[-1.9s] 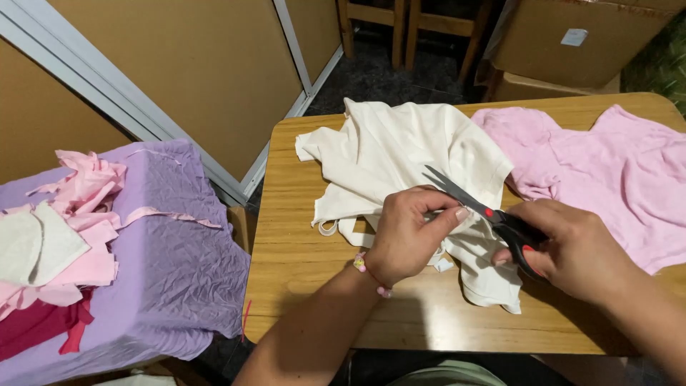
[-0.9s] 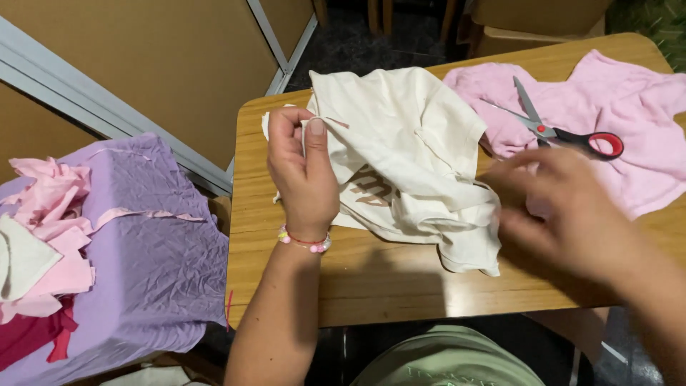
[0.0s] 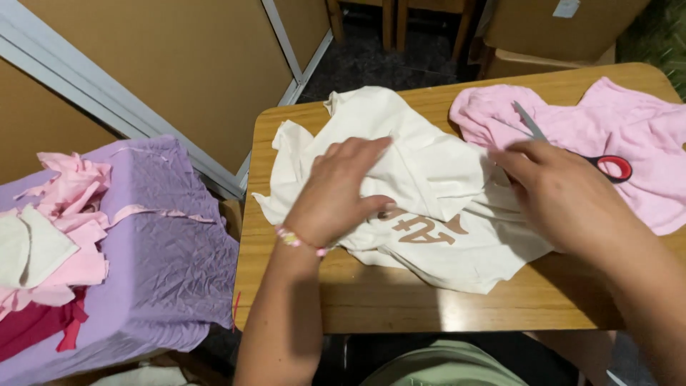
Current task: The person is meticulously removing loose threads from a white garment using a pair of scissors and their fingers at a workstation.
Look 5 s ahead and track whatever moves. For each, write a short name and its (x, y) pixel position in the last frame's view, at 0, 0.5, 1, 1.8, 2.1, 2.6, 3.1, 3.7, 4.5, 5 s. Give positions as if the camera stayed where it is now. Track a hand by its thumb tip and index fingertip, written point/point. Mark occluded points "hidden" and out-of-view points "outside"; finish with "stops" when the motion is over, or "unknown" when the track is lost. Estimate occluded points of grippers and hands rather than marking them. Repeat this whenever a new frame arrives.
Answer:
white garment: (402, 188) (384, 191) (378, 198) (401, 203) (398, 198) (385, 184) stops
left hand: (392, 206)/(391, 140) (415, 191)/(417, 119) (369, 160)/(363, 115) (378, 171)/(370, 175) (376, 169)/(379, 165) (422, 218)/(397, 225) (431, 211)/(424, 220) (411, 210)/(411, 214) (414, 199)/(430, 191) (434, 176)/(433, 176)
right hand: (516, 184)/(497, 160) (444, 207)/(409, 200) (443, 223)/(434, 194) (468, 168)/(478, 154) (450, 154)/(452, 145) (540, 186)/(520, 183) (484, 197)/(505, 200) (492, 188)/(497, 182) (513, 185)/(506, 180) (481, 184)/(482, 177)

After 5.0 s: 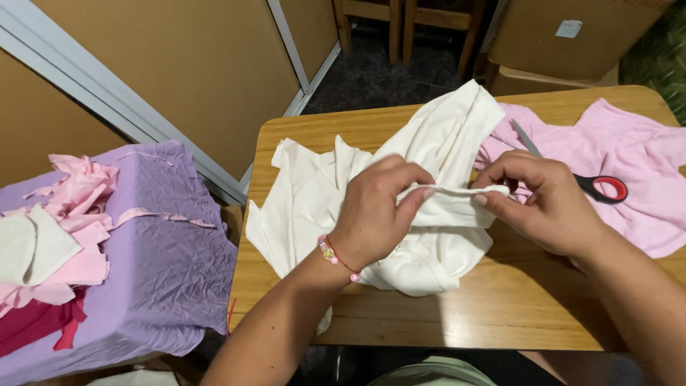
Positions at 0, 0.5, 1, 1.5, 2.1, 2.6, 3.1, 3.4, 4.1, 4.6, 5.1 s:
black and red scissors: (540, 157) (540, 157) (540, 157) (540, 157) (540, 157) (543, 166) (641, 118) (584, 125) (497, 189) (470, 220) (465, 218)
left hand: (430, 188)/(430, 188) (442, 205)/(442, 201) (438, 208)/(437, 210) (458, 220)/(436, 224) (441, 213)/(436, 214) (438, 213)/(438, 214) (438, 209)/(439, 208) (435, 208)/(432, 208) (434, 205)/(430, 203) (440, 221)/(439, 209) (445, 223)/(444, 214)
right hand: (477, 197)/(478, 191) (458, 213)/(457, 210) (456, 217)/(451, 215) (451, 226)/(456, 218) (585, 182)/(584, 168) (584, 195)/(603, 190) (665, 164)/(648, 161) (588, 189)/(554, 182) (507, 248)/(523, 216) (504, 273)/(530, 234) (502, 268)/(532, 234)

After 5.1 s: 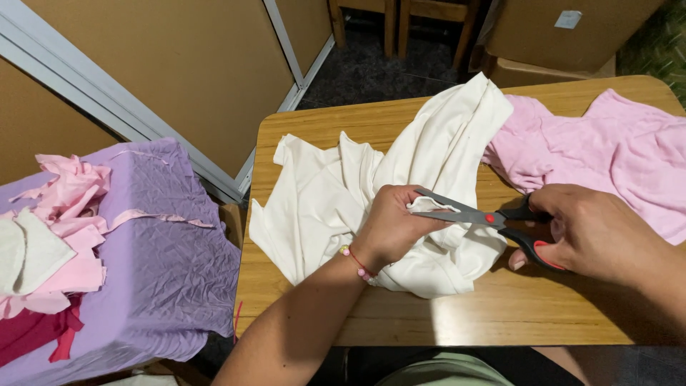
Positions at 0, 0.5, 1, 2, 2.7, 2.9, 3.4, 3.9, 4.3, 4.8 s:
black and red scissors: (490, 218) (505, 219) (497, 223) (548, 220) (555, 218) (558, 217) (556, 224) (549, 228) (541, 229) (539, 231)
left hand: (457, 221)/(454, 211) (441, 211)/(443, 206) (449, 220)/(456, 212) (413, 212)/(427, 209) (409, 215)/(413, 218) (413, 216)/(421, 218) (408, 181)/(409, 182) (435, 208)/(424, 202) (425, 199)/(435, 198) (444, 213)/(443, 210)
right hand: (512, 265)/(541, 229) (531, 260)/(558, 236) (521, 268)/(553, 234) (566, 263)/(596, 249) (594, 248)/(613, 254) (600, 250)/(617, 255) (579, 263)/(602, 254) (566, 271)/(613, 262) (563, 271)/(597, 253) (559, 273)/(592, 254)

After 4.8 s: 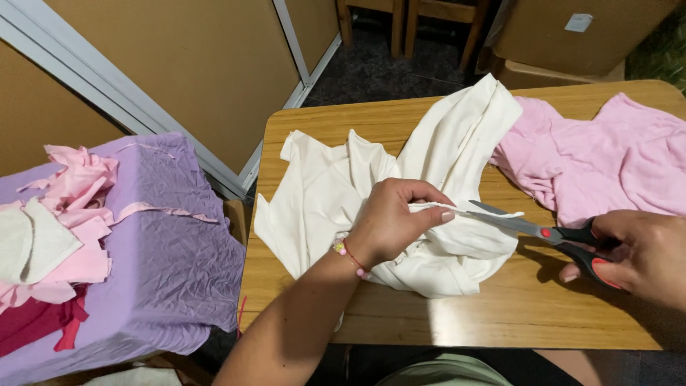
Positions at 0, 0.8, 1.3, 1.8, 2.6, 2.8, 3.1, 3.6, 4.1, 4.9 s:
black and red scissors: (546, 233) (536, 236) (524, 233) (529, 233) (526, 231) (515, 231) (524, 229) (520, 230) (548, 228) (555, 235)
left hand: (451, 213)/(450, 209) (459, 218)/(456, 213) (462, 214)/(461, 210) (458, 217)/(461, 212) (459, 216)/(459, 211) (465, 221)/(461, 220) (458, 219)/(460, 215) (458, 221)/(464, 215) (436, 198)/(441, 199) (441, 227)/(442, 226)
right hand: (564, 276)/(599, 257) (558, 279)/(580, 250) (546, 282)/(568, 249) (555, 276)/(563, 254) (552, 274)/(561, 248) (541, 277)/(565, 249) (562, 263)/(558, 241) (546, 273)/(582, 249) (568, 269)/(582, 258) (570, 277)/(607, 269)

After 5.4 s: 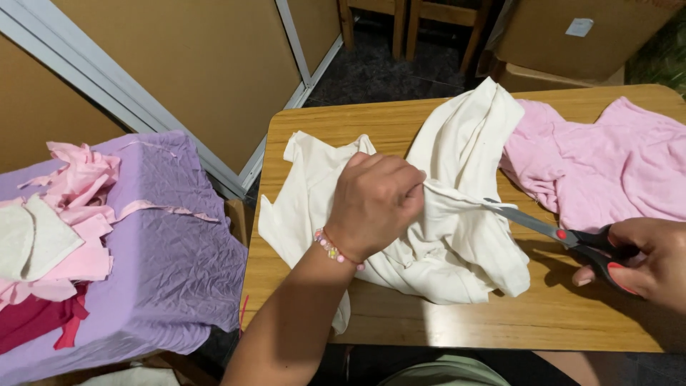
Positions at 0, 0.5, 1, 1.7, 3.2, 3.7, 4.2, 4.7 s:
black and red scissors: (562, 235) (559, 236) (557, 238) (545, 240) (524, 232) (515, 229) (559, 232) (560, 232)
left hand: (410, 182)/(411, 194) (438, 191)/(431, 182) (452, 205)/(464, 194) (462, 212)/(462, 211) (460, 216)/(466, 214) (466, 225)/(469, 222) (433, 208)/(434, 217) (426, 210)/(424, 201)
right hand: (576, 278)/(625, 272) (572, 277)/(613, 271) (570, 276)/(612, 274) (559, 285)/(596, 274) (553, 273)/(561, 250) (556, 265)/(568, 248) (574, 278)/(592, 260) (575, 277)/(594, 263)

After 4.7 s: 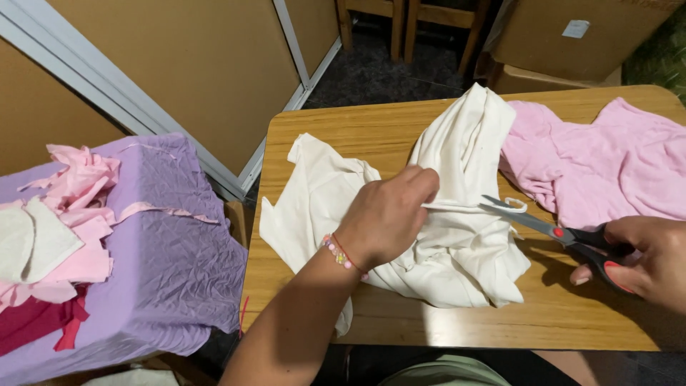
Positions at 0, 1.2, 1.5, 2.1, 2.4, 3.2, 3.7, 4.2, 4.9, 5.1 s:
black and red scissors: (558, 233) (567, 238) (565, 239) (558, 239) (546, 242) (539, 241) (532, 237) (519, 233) (514, 231) (520, 230)
left hand: (424, 211)/(422, 202) (427, 182)/(424, 189) (435, 187)/(422, 192) (448, 200)/(465, 193) (460, 211)/(456, 211) (462, 215)/(462, 210) (458, 214)/(459, 211) (457, 219)/(467, 214) (460, 223)/(468, 216) (464, 220)/(467, 216)
right hand: (574, 277)/(592, 263) (578, 283)/(603, 275) (577, 284)/(621, 277) (573, 283)/(606, 271) (564, 286)/(589, 268) (557, 289)/(584, 266) (552, 283)/(572, 255) (541, 283)/(574, 255) (544, 272)/(565, 250) (555, 267)/(555, 244)

